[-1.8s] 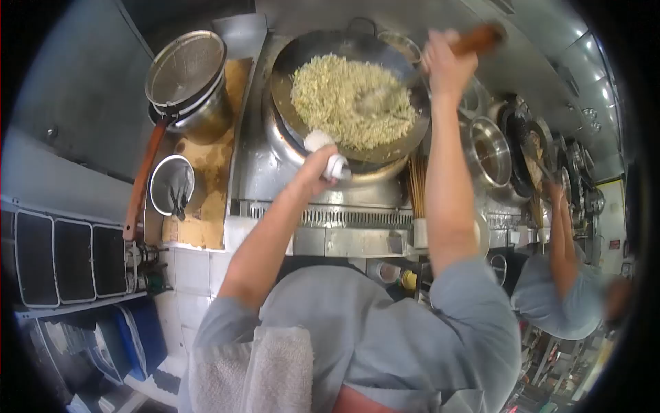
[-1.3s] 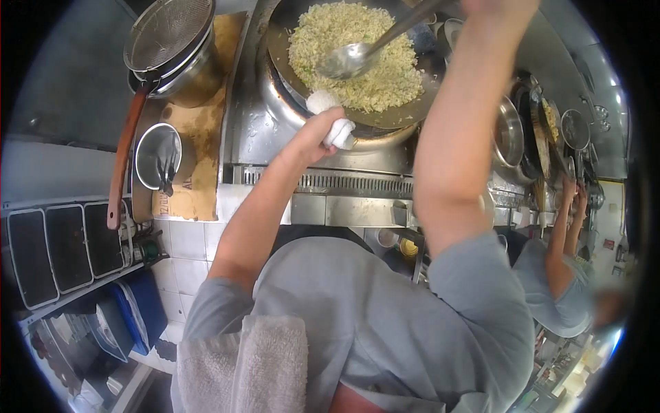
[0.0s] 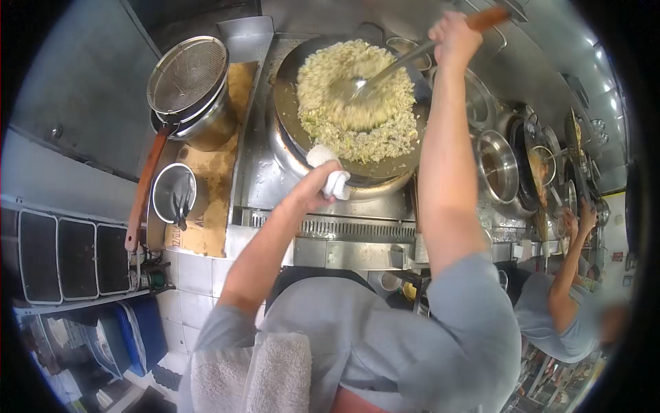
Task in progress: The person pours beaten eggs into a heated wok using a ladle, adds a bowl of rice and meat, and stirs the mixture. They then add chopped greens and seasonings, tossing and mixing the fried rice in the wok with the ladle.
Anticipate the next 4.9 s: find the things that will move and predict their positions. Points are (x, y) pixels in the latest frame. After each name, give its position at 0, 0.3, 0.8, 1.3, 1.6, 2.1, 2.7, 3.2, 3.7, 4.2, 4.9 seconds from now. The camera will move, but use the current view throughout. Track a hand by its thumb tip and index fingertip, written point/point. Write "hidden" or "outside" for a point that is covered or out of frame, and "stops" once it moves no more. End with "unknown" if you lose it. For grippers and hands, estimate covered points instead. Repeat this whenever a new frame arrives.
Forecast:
large black wok: (353, 108) (346, 119) (349, 134) (356, 115) (358, 115) (347, 145) (353, 128) (351, 141) (356, 114) (356, 114) (359, 129)
metal ladle with wooden handle: (407, 59) (426, 70) (481, 136) (455, 133) (443, 134) (499, 107) (467, 104) (490, 171) (404, 195) (377, 140) (413, 192)
white cloth: (330, 172) (339, 195) (330, 228) (338, 191) (336, 187) (317, 249) (334, 219) (318, 237) (295, 242) (286, 239) (344, 209)
left hand: (339, 168)/(342, 173) (346, 197)/(347, 192) (340, 215)/(344, 204) (345, 205)/(346, 197) (344, 202)/(344, 193) (329, 234)/(331, 228) (343, 218)/(345, 214) (327, 235)/(330, 225) (305, 239)/(308, 236) (298, 240)/(297, 218) (349, 208)/(354, 203)
right hand: (453, 9)/(459, 18) (462, 19)/(468, 34) (516, 72)/(521, 91) (477, 88)/(467, 117) (471, 88)/(469, 118) (540, 57)/(540, 76) (490, 61)/(495, 82) (528, 202)/(526, 169) (409, 235)/(404, 216) (377, 173)/(384, 147) (426, 251)/(427, 214)

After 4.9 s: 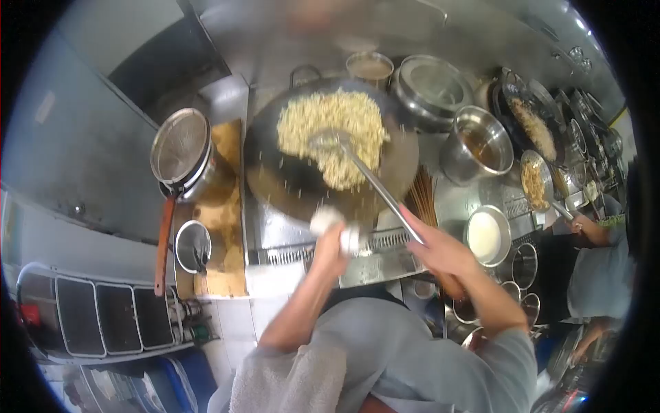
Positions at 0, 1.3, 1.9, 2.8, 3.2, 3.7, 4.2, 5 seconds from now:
large black wok: (331, 153) (327, 133) (326, 130) (333, 128) (336, 127) (343, 139) (341, 147) (331, 130)
metal ladle with wooden handle: (384, 193) (386, 175) (373, 161) (354, 163) (388, 193) (393, 210) (412, 243) (401, 185)
white cloth: (335, 228) (323, 197) (321, 197) (321, 197) (322, 195) (334, 212) (334, 218) (311, 279)
left hand: (339, 225)/(344, 220) (329, 189)/(333, 189) (327, 190)/(334, 195) (324, 192)/(334, 196) (328, 188)/(334, 190) (333, 206)/(339, 207) (339, 207)/(345, 204) (317, 271)/(329, 271)
right hand: (414, 245)/(405, 209) (420, 233)/(417, 216) (390, 213)/(386, 211) (366, 213)/(363, 209) (413, 248)/(404, 249) (411, 242)/(402, 242) (448, 295)/(438, 297) (392, 230)/(387, 229)

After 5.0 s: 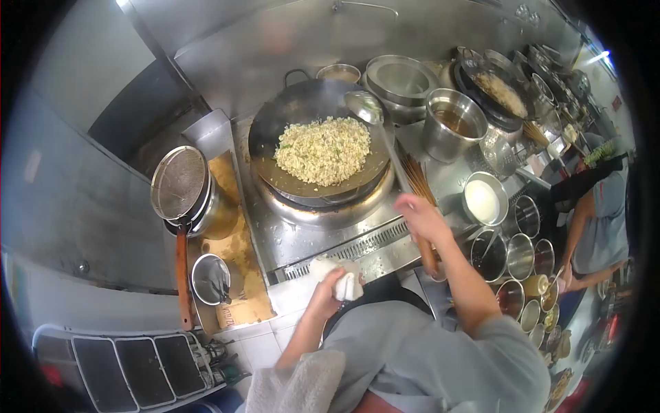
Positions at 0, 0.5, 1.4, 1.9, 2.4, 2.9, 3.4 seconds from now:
large black wok: (321, 139) (321, 139) (321, 139) (344, 138) (364, 148) (342, 159) (334, 164)
metal ladle with wooden handle: (397, 168) (368, 168) (349, 162) (411, 186) (425, 203) (432, 222) (417, 219)
white cloth: (337, 278) (334, 260) (334, 256) (325, 204) (353, 206) (346, 234) (330, 233)
left hand: (341, 268)/(351, 267) (337, 254)/(344, 250) (335, 245)/(342, 243) (326, 193)/(329, 191) (360, 204)/(362, 197) (349, 218)/(354, 213) (334, 230)/(338, 230)
right hand: (400, 210)/(395, 211) (396, 200)/(391, 204) (386, 202)/(383, 206) (434, 223)/(430, 224) (445, 231)/(434, 232) (474, 261)/(464, 258) (437, 286)/(441, 254)

